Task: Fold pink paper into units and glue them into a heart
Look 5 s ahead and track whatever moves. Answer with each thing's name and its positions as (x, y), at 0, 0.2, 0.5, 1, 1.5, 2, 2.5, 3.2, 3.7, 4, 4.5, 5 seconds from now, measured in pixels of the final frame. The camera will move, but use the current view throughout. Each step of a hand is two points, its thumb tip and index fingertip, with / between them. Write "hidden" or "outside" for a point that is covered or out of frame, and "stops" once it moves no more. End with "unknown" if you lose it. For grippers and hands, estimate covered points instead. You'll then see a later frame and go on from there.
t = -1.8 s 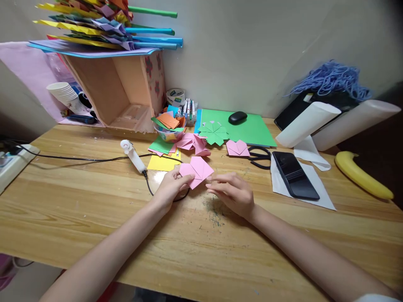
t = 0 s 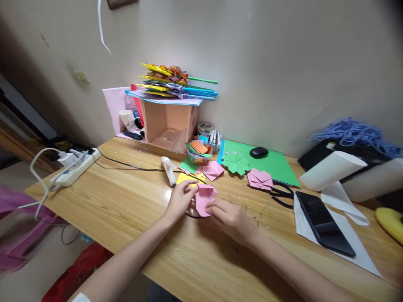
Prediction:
pink folded paper heart unit: (205, 200) (174, 211) (143, 194) (141, 195) (138, 200) (138, 201) (138, 201) (136, 197) (135, 194) (139, 192) (204, 195) (240, 202)
white hot glue gun: (169, 170) (169, 170) (169, 170) (171, 167) (160, 183) (161, 184) (160, 183) (161, 182) (163, 178) (161, 167) stops
left hand: (199, 188)/(199, 182) (172, 194)/(173, 192) (139, 185)/(141, 187) (134, 188)/(134, 191) (133, 191)/(131, 195) (135, 191)/(133, 195) (135, 191)/(132, 195) (131, 190)/(129, 193) (129, 189)/(128, 191) (130, 185)/(130, 189) (197, 182)/(194, 189) (239, 207)/(241, 210)

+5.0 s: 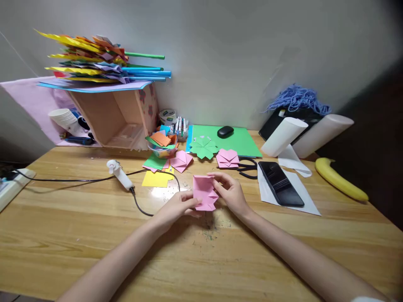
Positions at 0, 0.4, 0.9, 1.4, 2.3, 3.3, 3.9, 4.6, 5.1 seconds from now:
pink folded paper heart unit: (205, 193) (198, 190) (197, 193) (198, 203) (199, 209) (204, 216) (190, 190) (74, 202) (65, 211)
white hot glue gun: (120, 174) (120, 174) (120, 174) (120, 174) (120, 174) (120, 174) (120, 174) (116, 175) (116, 203)
left hand: (204, 198)/(209, 200) (192, 190)/(199, 192) (192, 189)/(197, 196) (195, 191)/(192, 205) (196, 194)/(194, 208) (199, 201)/(196, 208) (180, 181)/(180, 187) (54, 212)/(63, 210) (44, 218)/(51, 214)
right hand: (213, 181)/(208, 175) (210, 186)/(201, 182) (209, 189)/(199, 187) (206, 194)/(199, 194) (204, 197)/(200, 194) (203, 201)/(200, 194) (208, 191)/(199, 199) (115, 183)/(118, 184) (113, 216)/(123, 221)

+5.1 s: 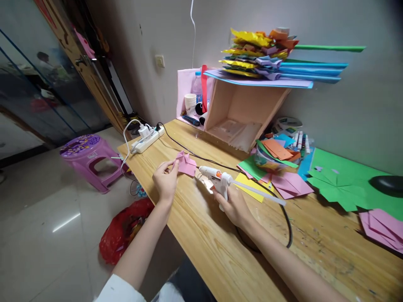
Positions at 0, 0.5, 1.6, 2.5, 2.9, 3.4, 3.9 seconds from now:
pink folded paper heart unit: (186, 164) (188, 164) (188, 165) (185, 163) (185, 163) (178, 160) (223, 182)
white hot glue gun: (220, 182) (221, 182) (220, 182) (216, 184) (216, 184) (225, 179) (223, 151)
left hand: (178, 162)/(177, 161) (179, 162)/(179, 160) (180, 162)/(179, 161) (176, 161)/(177, 160) (176, 161)/(176, 159) (168, 160)/(167, 159) (216, 178)/(213, 180)
right hand: (214, 191)/(217, 199) (214, 190)/(219, 199) (213, 190)/(218, 198) (213, 194)/(218, 202) (212, 195)/(220, 203) (219, 187)/(217, 190) (220, 161)/(222, 159)

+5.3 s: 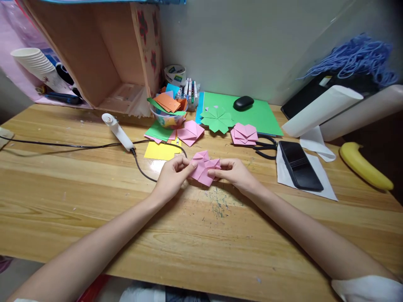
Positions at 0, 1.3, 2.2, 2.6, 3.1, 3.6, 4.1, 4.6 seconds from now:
left hand: (198, 163)/(193, 170) (204, 174)/(199, 180) (203, 174)/(202, 180) (203, 176)/(201, 180) (201, 179)/(201, 182) (200, 179)/(197, 181) (203, 176)/(202, 178) (199, 176)/(199, 180)

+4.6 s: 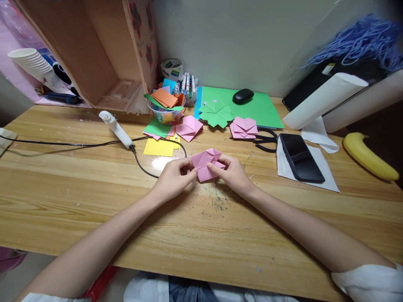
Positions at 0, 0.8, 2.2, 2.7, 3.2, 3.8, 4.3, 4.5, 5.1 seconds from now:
left hand: (198, 171)/(198, 175) (199, 169)/(200, 176) (196, 167)/(193, 177) (197, 168)/(198, 174) (201, 170)/(196, 175) (201, 171)/(199, 175) (192, 164)/(195, 165) (189, 162)/(186, 158) (187, 159)/(187, 147)
right hand: (207, 165)/(203, 162) (207, 165)/(203, 164) (206, 166)/(202, 165) (206, 168)/(201, 168) (205, 169)/(201, 170) (205, 170)/(201, 171) (208, 165)/(204, 164) stops

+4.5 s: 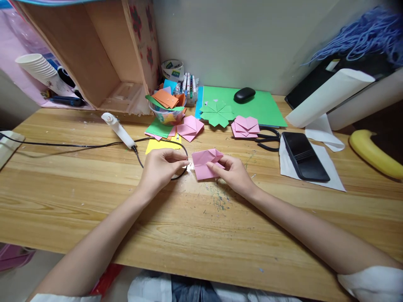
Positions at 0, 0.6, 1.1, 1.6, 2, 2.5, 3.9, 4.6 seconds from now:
left hand: (191, 162)/(187, 158) (188, 159)/(188, 147) (189, 155)/(187, 148) (189, 156)/(187, 149) (189, 156)/(184, 150) (190, 157)/(184, 146) (198, 165)/(197, 167) (192, 160)/(189, 156)
right hand: (208, 165)/(204, 164) (209, 163)/(206, 164) (210, 163)/(206, 162) (209, 162)/(205, 161) (210, 163)/(207, 162) (209, 162)/(206, 162) (209, 163)/(205, 154) (212, 161)/(208, 152)

